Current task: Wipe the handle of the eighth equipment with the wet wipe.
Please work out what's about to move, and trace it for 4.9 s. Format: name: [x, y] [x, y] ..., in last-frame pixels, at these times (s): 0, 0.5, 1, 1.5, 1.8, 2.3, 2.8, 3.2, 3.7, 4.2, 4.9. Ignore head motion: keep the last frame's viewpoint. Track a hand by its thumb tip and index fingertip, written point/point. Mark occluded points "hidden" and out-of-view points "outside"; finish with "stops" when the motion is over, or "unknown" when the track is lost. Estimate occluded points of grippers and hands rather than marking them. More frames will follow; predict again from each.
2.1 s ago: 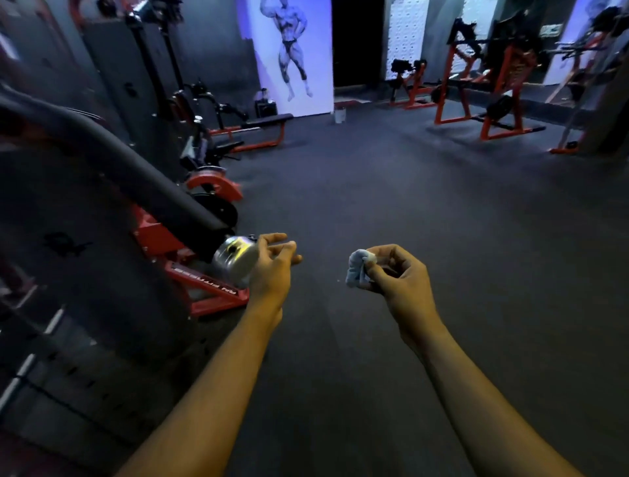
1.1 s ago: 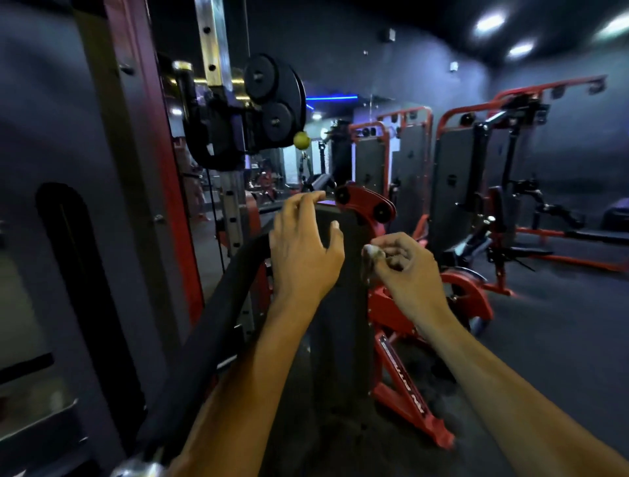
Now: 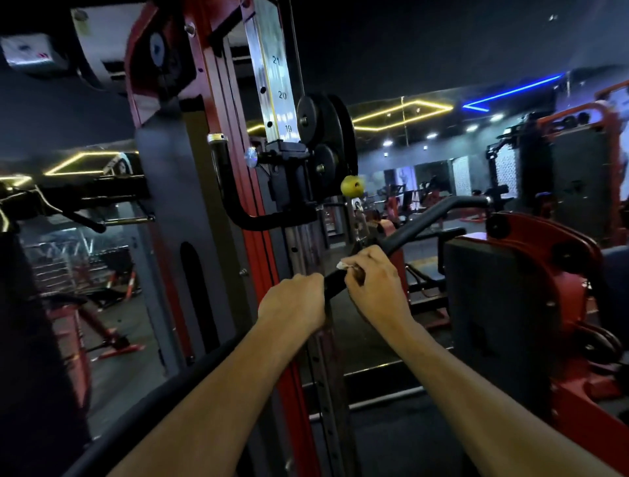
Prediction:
white wet wipe: [345, 266] [338, 277] [341, 276] [344, 271] [345, 271] [322, 289] [293, 307] [281, 317] [296, 287] [274, 300] [299, 305]
black lat pulldown bar: [356, 264] [354, 261] [356, 259] [359, 253] [359, 250] [337, 261] [314, 269] [303, 275] [307, 271] [291, 278] [292, 277]
left hand: [310, 302]/[316, 289] [307, 310]/[313, 291] [315, 322]/[314, 301] [326, 349]/[331, 325] [333, 352]/[331, 329] [304, 385]/[282, 343] [283, 421]/[265, 373] [267, 424]/[257, 368] [242, 412]/[241, 351] [199, 407]/[204, 360] [213, 415]/[211, 367]
right hand: [350, 271]/[343, 265] [348, 282]/[339, 273] [348, 280]/[342, 274] [346, 276]/[343, 274] [353, 269]/[347, 267] [325, 296]/[319, 292] [301, 312]/[296, 307] [288, 315]/[282, 316] [300, 284]/[298, 285] [277, 300]/[274, 297] [299, 303]/[299, 301]

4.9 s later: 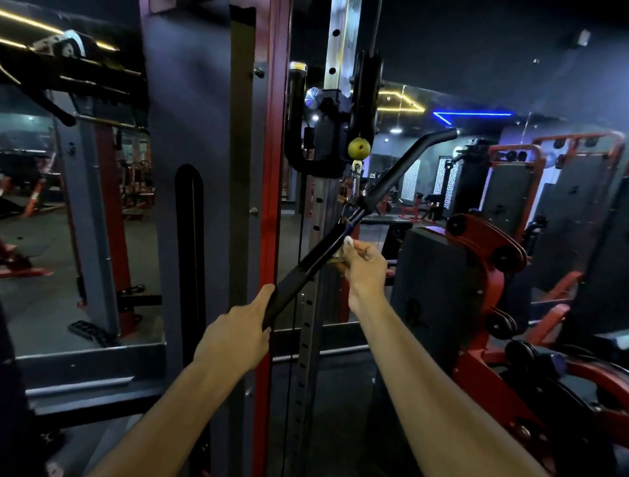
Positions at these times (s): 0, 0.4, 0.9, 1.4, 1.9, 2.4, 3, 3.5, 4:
white wet wipe: [347, 246] [355, 240] [350, 240] [358, 239] [371, 232] [378, 248] [376, 233] [382, 242] [368, 248]
black lat pulldown bar: [350, 220] [356, 219] [358, 223] [375, 225] [387, 222] [390, 226] [390, 224] [390, 225] [385, 228]
left hand: [271, 321]/[274, 282] [297, 322]/[286, 281] [307, 290]/[302, 288] [323, 290]/[321, 290] [342, 296]/[338, 297] [350, 300]/[346, 301] [351, 298]/[349, 298] [353, 298]/[348, 299] [334, 309]/[322, 301]
right hand: [348, 244]/[347, 243] [349, 239]/[346, 234] [355, 233]/[344, 222] [366, 233]/[358, 221] [383, 229]/[367, 221] [383, 241]/[371, 234] [387, 232]/[372, 224] [387, 236]/[376, 228] [373, 243]/[359, 237]

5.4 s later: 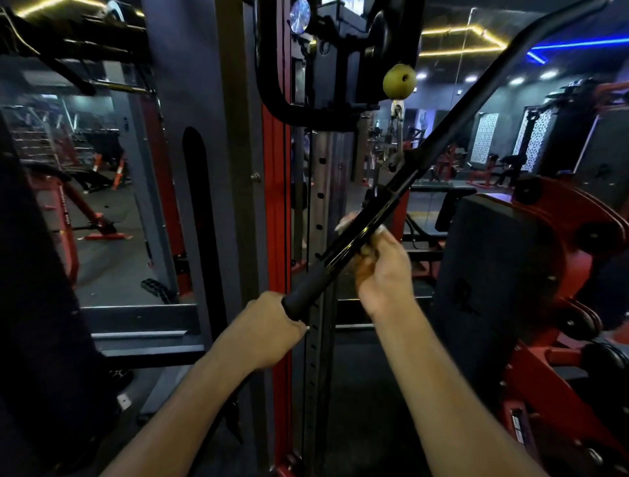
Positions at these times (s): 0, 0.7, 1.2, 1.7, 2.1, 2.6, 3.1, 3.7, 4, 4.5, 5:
white wet wipe: [354, 230] [352, 234] [311, 258] [363, 213] [288, 269] [270, 285] [258, 268] [254, 247] [212, 278] [230, 292] [282, 244]
black lat pulldown bar: [385, 200] [376, 194] [368, 195] [359, 195] [343, 193] [329, 189] [320, 193] [308, 187] [307, 187] [304, 190] [321, 187]
left hand: [300, 325]/[295, 323] [291, 330]/[289, 326] [255, 347]/[252, 328] [240, 364]/[243, 345] [229, 373]/[235, 338] [220, 374]/[224, 346] [185, 356]/[195, 328] [167, 339]/[160, 327] [171, 353]/[170, 337] [185, 383]/[186, 368] [184, 369]/[186, 350]
right hand: [372, 222]/[358, 215] [354, 232]/[340, 225] [325, 262]/[314, 252] [367, 229]/[362, 203] [297, 290]/[285, 254] [288, 296]/[267, 271] [273, 284]/[249, 257] [270, 263]/[249, 236] [223, 303]/[201, 279] [237, 318]/[224, 294] [286, 268]/[272, 244]

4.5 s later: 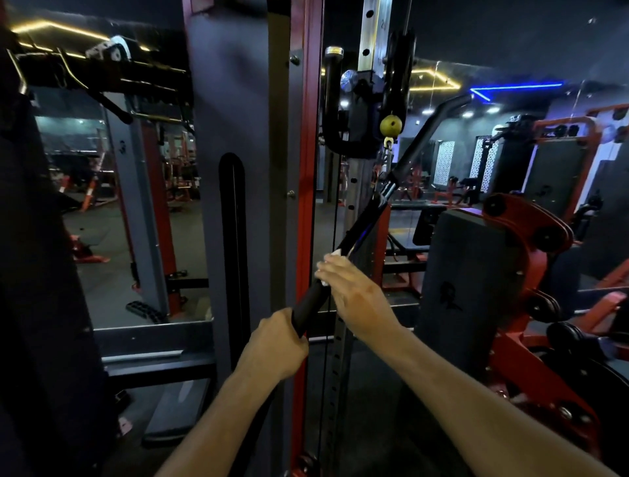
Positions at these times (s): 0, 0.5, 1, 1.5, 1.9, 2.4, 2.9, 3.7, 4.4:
white wet wipe: [326, 269] [358, 235] [363, 235] [384, 198] [377, 232] [370, 238] [351, 197] [299, 215] [347, 206]
black lat pulldown bar: [381, 198] [394, 195] [394, 198] [396, 195] [385, 199] [384, 194] [382, 192] [355, 187] [354, 191]
left hand: [301, 334]/[300, 324] [300, 323]/[301, 310] [301, 324]/[301, 313] [305, 328]/[304, 317] [300, 330]/[300, 319] [285, 319]/[284, 309] [252, 271]/[254, 267] [235, 252]/[238, 236] [240, 265]/[241, 254]
right hand: [333, 287]/[322, 271] [362, 252]/[351, 236] [373, 246]/[358, 228] [392, 202]/[385, 196] [378, 230]/[378, 226] [367, 235]/[365, 230] [360, 199]/[352, 196] [300, 214]/[290, 217] [356, 213]/[346, 199]

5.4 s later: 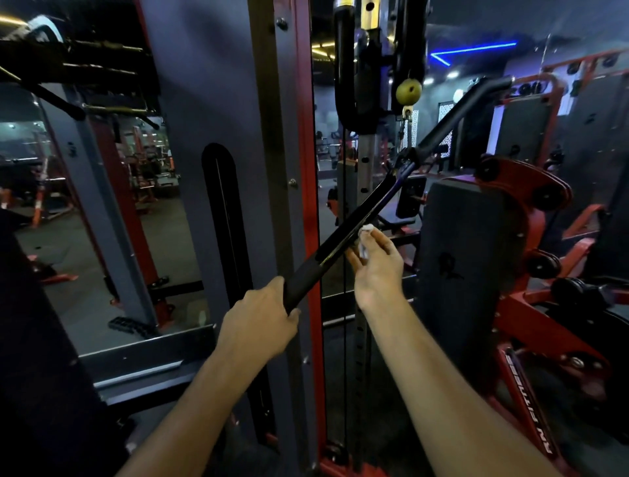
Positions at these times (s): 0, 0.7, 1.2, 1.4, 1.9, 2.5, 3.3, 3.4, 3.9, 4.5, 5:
white wet wipe: [364, 239] [337, 266] [340, 263] [341, 241] [308, 260] [310, 254] [292, 282] [306, 276] [297, 292] [305, 281] [291, 309]
black lat pulldown bar: [397, 177] [390, 178] [390, 176] [389, 177] [386, 175] [383, 174] [380, 177] [381, 176] [380, 177] [381, 181] [379, 185]
left hand: [299, 303]/[286, 295] [276, 332]/[263, 329] [283, 341]/[268, 328] [283, 348]/[271, 337] [273, 350]/[265, 334] [267, 346]/[260, 332] [275, 355]/[266, 346] [283, 361]/[271, 348] [268, 412]/[255, 410] [270, 416]/[261, 408] [268, 417]/[259, 411]
right hand: [358, 234]/[362, 230] [336, 264]/[337, 258] [338, 264]/[343, 258] [348, 248]/[349, 236] [311, 265]/[307, 256] [308, 260]/[305, 253] [303, 287]/[298, 270] [313, 280]/[307, 262] [311, 302]/[302, 288] [306, 287]/[299, 282] [301, 317]/[294, 294]

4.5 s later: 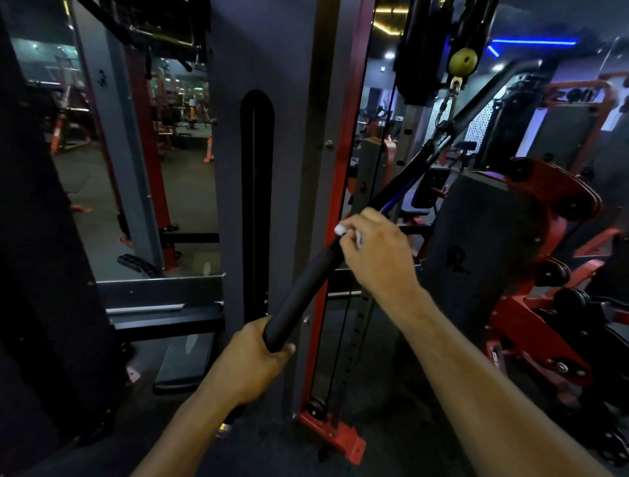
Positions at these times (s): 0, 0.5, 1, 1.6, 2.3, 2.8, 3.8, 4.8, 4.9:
white wet wipe: [342, 230] [326, 253] [339, 239] [337, 237] [318, 260] [347, 229] [374, 251] [367, 213] [371, 218]
black lat pulldown bar: [436, 145] [434, 149] [434, 146] [430, 145] [433, 145] [427, 145] [433, 147] [472, 152] [475, 153]
left hand: [292, 343]/[285, 335] [289, 344]/[282, 336] [286, 347]/[284, 336] [278, 347]/[282, 334] [278, 338]/[278, 314] [275, 321]/[267, 293] [284, 333]/[280, 308] [293, 295]/[284, 295] [298, 299]/[291, 303]
right hand: [343, 236]/[336, 230] [336, 261]/[330, 240] [348, 246]/[340, 230] [342, 242]/[335, 234] [324, 267]/[315, 256] [338, 230]/[333, 229] [380, 240]/[372, 238] [382, 219]/[373, 204] [387, 225]/[380, 214]

